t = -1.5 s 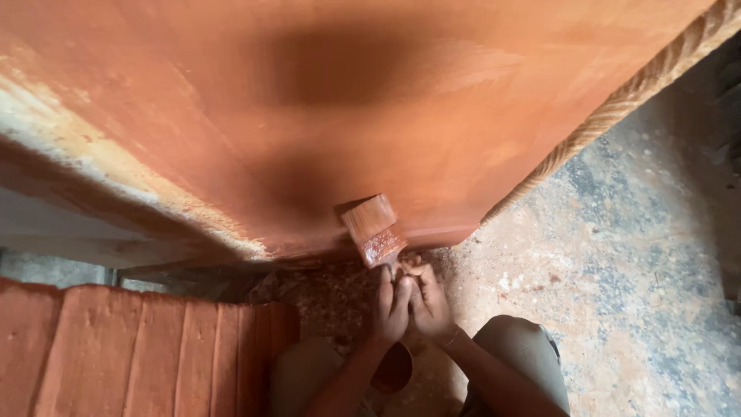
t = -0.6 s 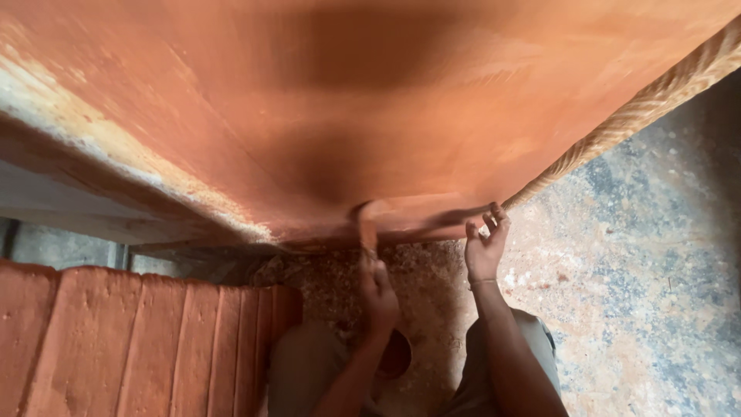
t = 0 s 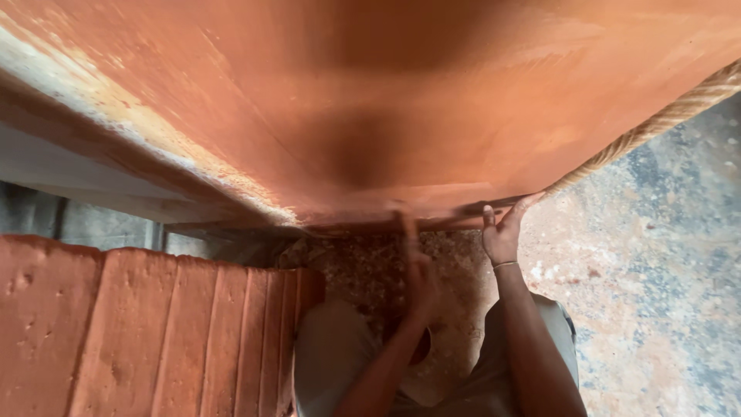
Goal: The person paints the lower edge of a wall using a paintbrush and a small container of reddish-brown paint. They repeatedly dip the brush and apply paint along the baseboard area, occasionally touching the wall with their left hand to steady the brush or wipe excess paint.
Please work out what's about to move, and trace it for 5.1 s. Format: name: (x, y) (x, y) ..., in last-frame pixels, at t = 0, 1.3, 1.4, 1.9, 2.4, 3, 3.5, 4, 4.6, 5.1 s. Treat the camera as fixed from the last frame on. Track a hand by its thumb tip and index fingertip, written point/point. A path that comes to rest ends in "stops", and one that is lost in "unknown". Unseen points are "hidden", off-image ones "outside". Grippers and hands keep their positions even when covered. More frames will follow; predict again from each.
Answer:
wide flat paintbrush: (410, 235) (376, 229) (348, 230) (411, 228) (373, 230) (402, 225) (307, 229) (447, 234) (313, 226) (356, 233)
left hand: (427, 253)/(420, 242) (392, 259)/(383, 238) (367, 260)/(344, 240) (426, 260)/(413, 231) (390, 260)/(375, 235) (414, 262)/(423, 259) (341, 263)/(316, 241) (426, 283)/(423, 252) (334, 251)/(329, 244) (372, 262)/(364, 244)
right hand: (485, 207)/(537, 192) (500, 223)/(535, 189) (498, 222)/(535, 192) (493, 228)/(532, 194) (494, 226)/(532, 192) (492, 227)/(538, 191) (490, 231)/(538, 192) (476, 215)/(475, 176) (462, 213)/(474, 178) (464, 214)/(472, 178)

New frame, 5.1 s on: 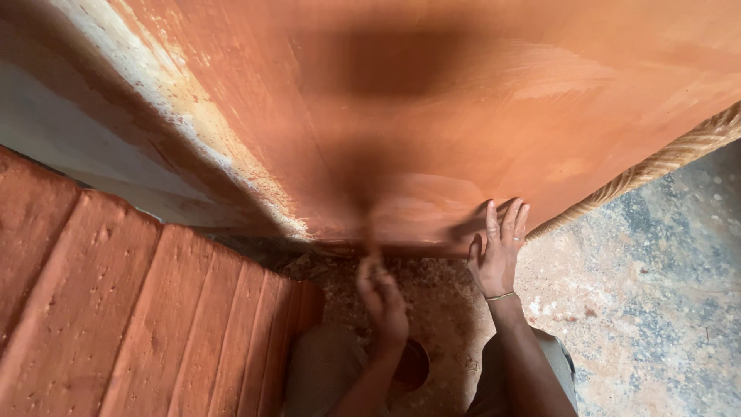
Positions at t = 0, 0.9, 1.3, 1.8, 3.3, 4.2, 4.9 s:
wide flat paintbrush: (370, 243) (328, 248) (407, 251) (319, 250) (405, 241) (511, 253) (408, 247)
left hand: (384, 274)/(377, 255) (352, 272)/(346, 261) (411, 279)/(411, 273) (342, 265)/(332, 256) (405, 273)/(401, 256) (417, 287)/(415, 260) (355, 215)/(327, 193)
right hand: (477, 235)/(490, 201) (478, 237)/(491, 199) (476, 234)/(491, 197) (474, 233)/(491, 197) (467, 234)/(480, 198) (468, 270)/(465, 274) (424, 280)/(413, 270)

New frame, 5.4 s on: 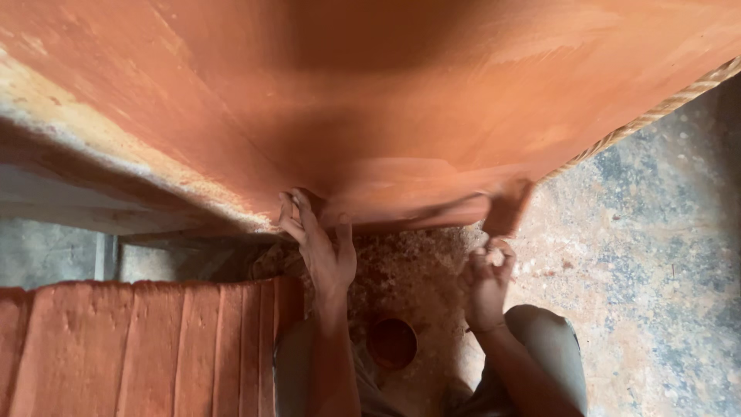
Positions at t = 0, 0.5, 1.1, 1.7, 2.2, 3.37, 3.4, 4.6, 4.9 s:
wide flat paintbrush: (502, 218) (448, 225) (522, 219) (439, 226) (404, 236) (369, 210) (376, 208) (471, 219) (461, 239)
left hand: (343, 214)/(291, 187) (348, 214)/(292, 186) (348, 215)/(285, 189) (338, 216)/(294, 186) (331, 214)/(282, 185) (306, 215)/(275, 190) (306, 214)/(275, 190) (342, 214)/(275, 197) (341, 210)/(270, 200)
right hand: (478, 256)/(492, 242) (443, 269)/(447, 256) (510, 306)/(528, 263) (450, 291)/(449, 247) (409, 281)/(410, 251) (398, 293)/(392, 250) (406, 297)/(401, 250) (475, 259)/(483, 238) (470, 281)/(474, 261)

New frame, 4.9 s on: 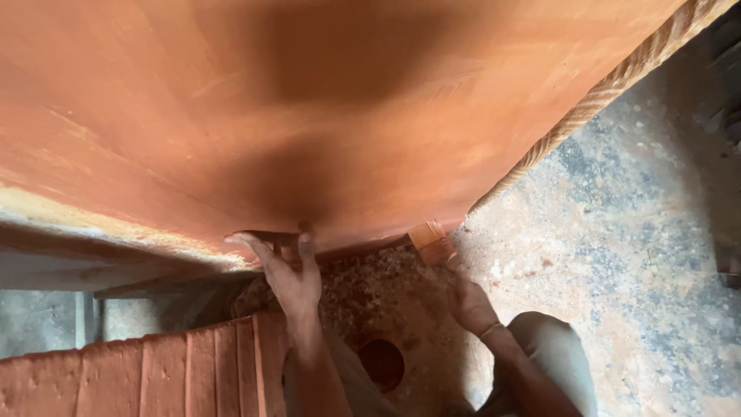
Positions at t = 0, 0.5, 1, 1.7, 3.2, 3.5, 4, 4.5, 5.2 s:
wide flat paintbrush: (435, 249) (568, 180) (473, 241) (443, 244) (398, 347) (406, 352) (418, 341) (416, 245) (338, 277)
left hand: (304, 236)/(233, 236) (311, 239)/(241, 234) (300, 245)/(241, 232) (315, 266)/(287, 241) (342, 322)/(325, 298) (322, 318)/(314, 292) (313, 300)/(307, 271) (298, 281)/(288, 258) (286, 278)/(268, 259)
right hand: (449, 289)/(451, 269) (552, 264)/(574, 230) (493, 286)/(495, 270) (441, 289)/(440, 270) (424, 360)/(406, 344) (460, 368)/(441, 357) (462, 355)/(448, 345) (436, 280)/(428, 270) (368, 312)/(365, 298)

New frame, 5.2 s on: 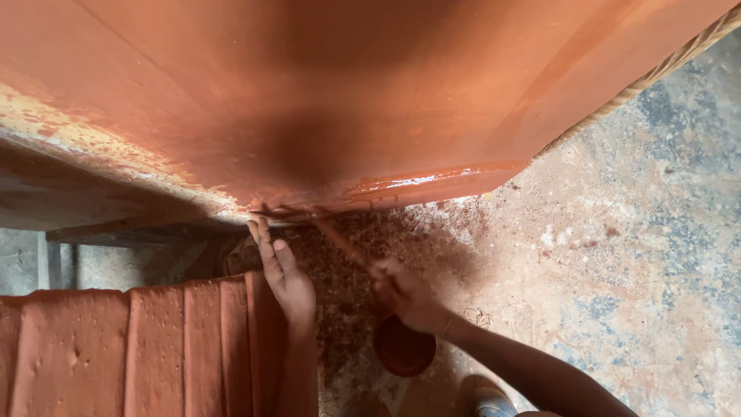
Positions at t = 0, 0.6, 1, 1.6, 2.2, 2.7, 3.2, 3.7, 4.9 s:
wide flat paintbrush: (345, 244) (467, 216) (410, 228) (419, 230) (531, 222) (418, 232) (526, 204) (494, 195) (466, 192)
left hand: (278, 240)/(257, 216) (307, 235)/(291, 209) (317, 236)/(302, 208) (326, 230)/(295, 204) (327, 232)/(294, 207) (329, 233)/(294, 207) (325, 234)/(291, 208) (323, 233)/(292, 205) (329, 234)/(299, 210)
right hand: (381, 288)/(376, 271) (467, 244)/(456, 245) (428, 263)/(420, 255) (428, 256)/(425, 245) (528, 252)/(534, 243) (440, 271)/(436, 273) (519, 251)/(517, 237) (509, 255)/(511, 218) (467, 249)/(467, 228)

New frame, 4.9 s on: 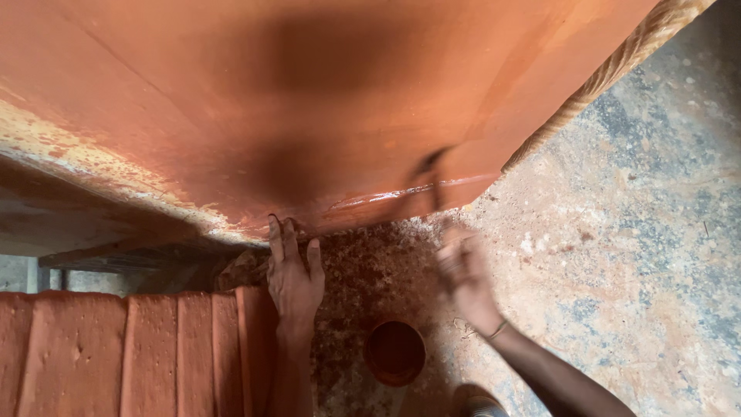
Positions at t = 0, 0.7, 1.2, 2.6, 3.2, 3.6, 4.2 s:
wide flat paintbrush: (439, 195) (518, 176) (524, 161) (524, 204) (380, 222) (486, 202) (469, 197)
left hand: (313, 241)/(284, 220) (313, 240)/(278, 217) (310, 239)/(275, 217) (315, 239)/(274, 214) (291, 246)/(263, 221) (309, 242)/(277, 219) (314, 238)/(266, 216)
right hand: (442, 248)/(441, 228) (511, 235)/(522, 205) (531, 222)/(536, 189) (521, 255)/(525, 223) (417, 246)/(398, 245) (482, 249)/(484, 221) (476, 251)/(480, 219)

